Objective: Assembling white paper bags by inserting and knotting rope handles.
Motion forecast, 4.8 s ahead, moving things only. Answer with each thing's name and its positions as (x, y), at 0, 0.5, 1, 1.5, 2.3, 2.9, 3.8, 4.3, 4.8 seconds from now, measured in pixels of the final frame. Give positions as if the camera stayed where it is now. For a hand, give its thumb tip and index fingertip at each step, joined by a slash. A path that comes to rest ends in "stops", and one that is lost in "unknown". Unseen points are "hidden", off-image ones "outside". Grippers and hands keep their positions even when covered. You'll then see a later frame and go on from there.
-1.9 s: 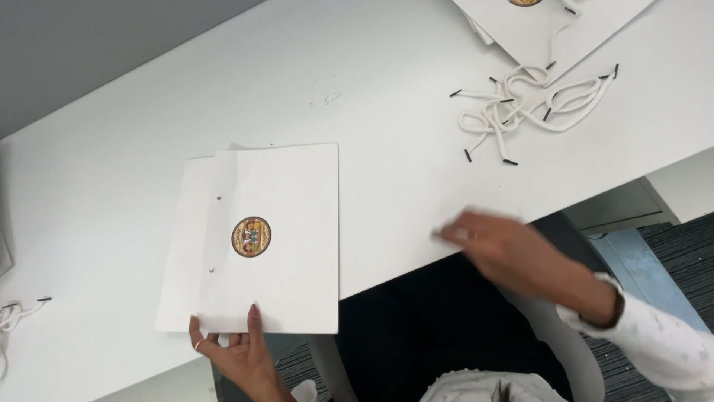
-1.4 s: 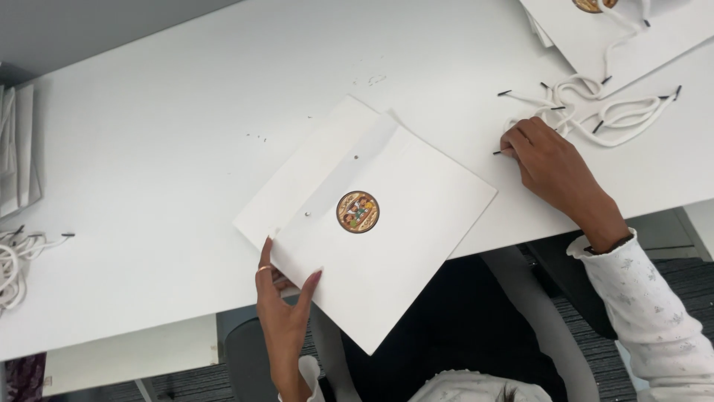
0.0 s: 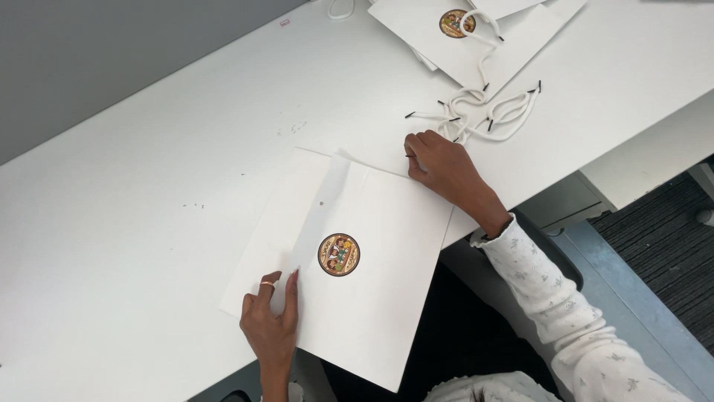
white paper bag with round logo: (338, 262) (360, 263) (361, 258) (362, 254) (363, 262) (368, 264) (371, 274) (369, 272) (378, 286)
white rope handle with black tips: (444, 134) (405, 188) (362, 211) (354, 208) (333, 234) (324, 255) (309, 289) (302, 296) (319, 301)
left hand: (290, 281)/(278, 278) (315, 271)/(304, 266) (302, 270)/(299, 269) (310, 270)/(305, 269) (297, 270)/(297, 272) (301, 272)/(298, 268) (315, 275)/(307, 281) stops
right hand: (413, 160)/(414, 154) (333, 244)/(318, 243) (318, 229)/(308, 226) (312, 253)/(311, 256) (316, 272)/(310, 266) unknown

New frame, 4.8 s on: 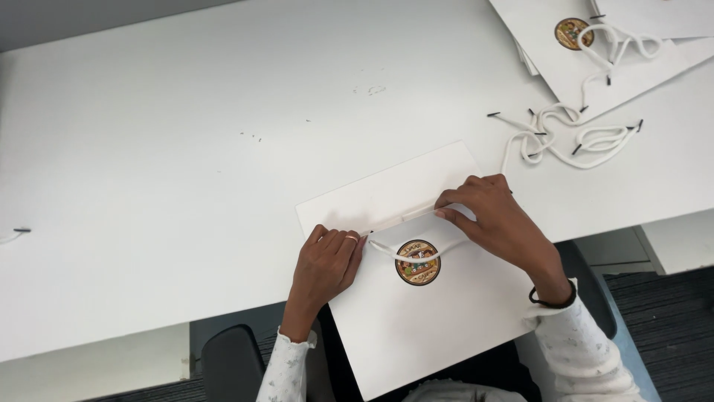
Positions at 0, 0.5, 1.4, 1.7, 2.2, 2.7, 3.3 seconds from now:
white paper bag with round logo: (422, 268) (428, 268) (425, 230) (424, 234) (424, 243) (423, 242) (414, 243)
white rope handle with black tips: (416, 258) (476, 247) (476, 247) hidden hidden hidden hidden
white rope handle with black tips: hidden hidden (530, 171) (526, 203) (476, 232) (525, 209) (521, 216)
left hand: (361, 239)/(354, 245) (368, 242)/(359, 242) (446, 258)/(441, 237) (440, 266)/(442, 254) (450, 277)/(444, 266) (461, 287)/(447, 276) (455, 251)/(442, 258)
right hand: (438, 212)/(440, 206) (476, 192)/(472, 176) (521, 207)/(529, 198) (478, 242)/(479, 233) (471, 242)/(475, 237) (467, 248)/(469, 241) (459, 262)/(474, 236)

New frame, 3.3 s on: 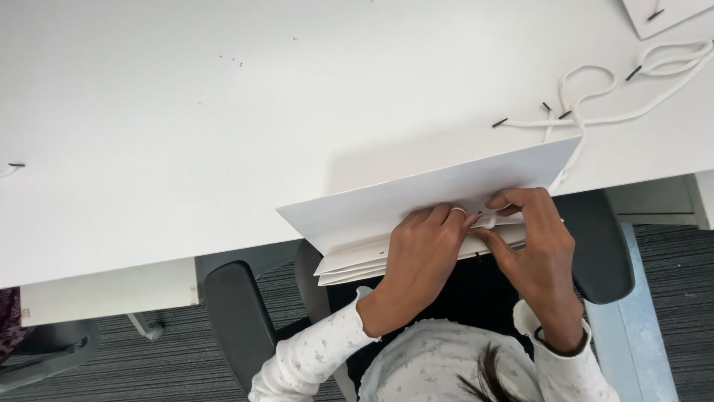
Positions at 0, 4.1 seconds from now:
white rope handle with black tips: (561, 179) (501, 230)
right hand: (476, 229)/(497, 201) (396, 252)/(401, 256)

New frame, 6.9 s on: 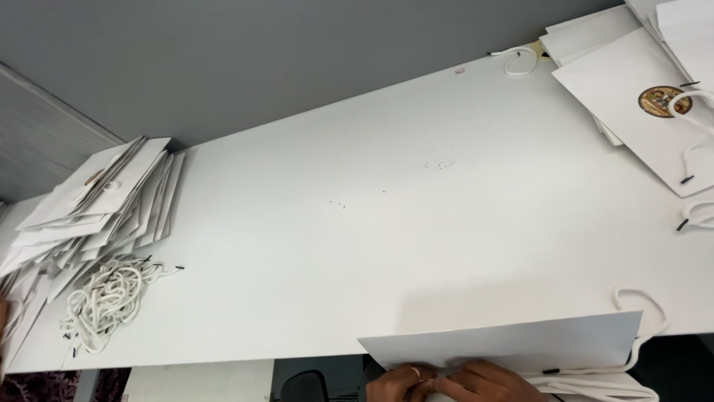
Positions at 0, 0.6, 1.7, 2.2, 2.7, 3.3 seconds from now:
white paper bag with round logo: (502, 352) (510, 347) (506, 351) (448, 345) (526, 330) (466, 318)
white rope handle with black tips: (575, 384) (574, 372) (571, 370) (487, 361) (487, 361) hidden
white rope handle with black tips: (649, 304) (649, 304) (649, 304) (649, 304) (649, 304) (627, 286)
right hand: (454, 395)/(447, 381) (451, 391)/(444, 378) (685, 376)/(663, 359) outside/(559, 345) (642, 367)/(645, 333) (597, 285)/(582, 282)

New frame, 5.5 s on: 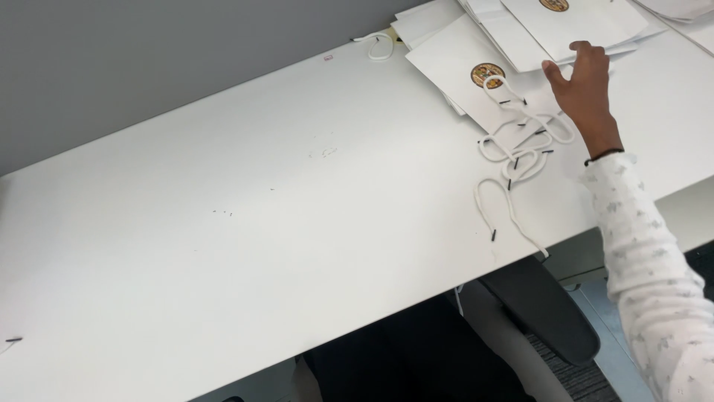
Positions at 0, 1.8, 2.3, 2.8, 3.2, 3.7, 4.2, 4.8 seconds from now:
white paper bag with round logo: (569, 20) (475, 23) (353, 297) (365, 304) (352, 308) (342, 301) (339, 294) (345, 295)
white rope handle with black tips: (524, 165) (524, 165) (524, 165) (524, 165) (513, 153) (375, 200) (360, 231) (365, 233)
right hand: (546, 68)/(567, 52) (546, 48)/(533, 40) (490, 320)/(481, 305) (523, 216)/(521, 207) (504, 176)/(499, 171) (346, 206)/(336, 202) (304, 261)/(291, 266) (307, 284)/(300, 280)

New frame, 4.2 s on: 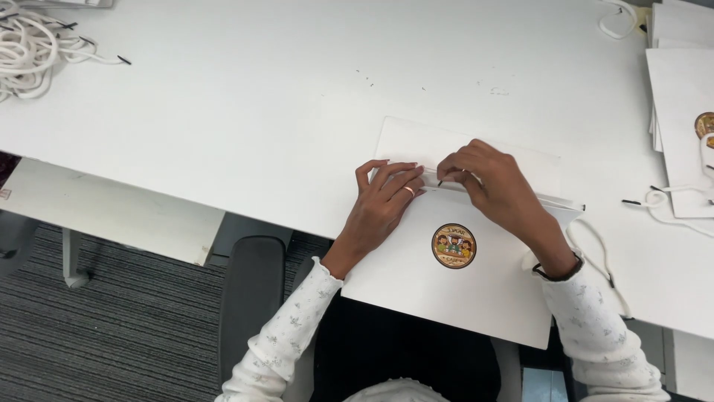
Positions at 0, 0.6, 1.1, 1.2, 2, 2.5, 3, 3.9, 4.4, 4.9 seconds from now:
white paper bag with round logo: (457, 232) (461, 237) (461, 243) (460, 248) (469, 245) (469, 243) (467, 245) stops
white rope handle with black tips: (535, 198) (536, 203) (579, 251) (578, 258) (491, 266) (495, 270) (495, 272) (495, 288) (496, 288) (492, 283)
right hand: (456, 179)/(443, 174) (440, 201)/(437, 192) (638, 232)/(640, 225) (628, 236)/(636, 229) (522, 224)/(535, 221) (513, 221)/(532, 209) (512, 217)/(523, 210) (519, 227)/(520, 218) (519, 231)/(519, 219) (518, 220)/(529, 210)

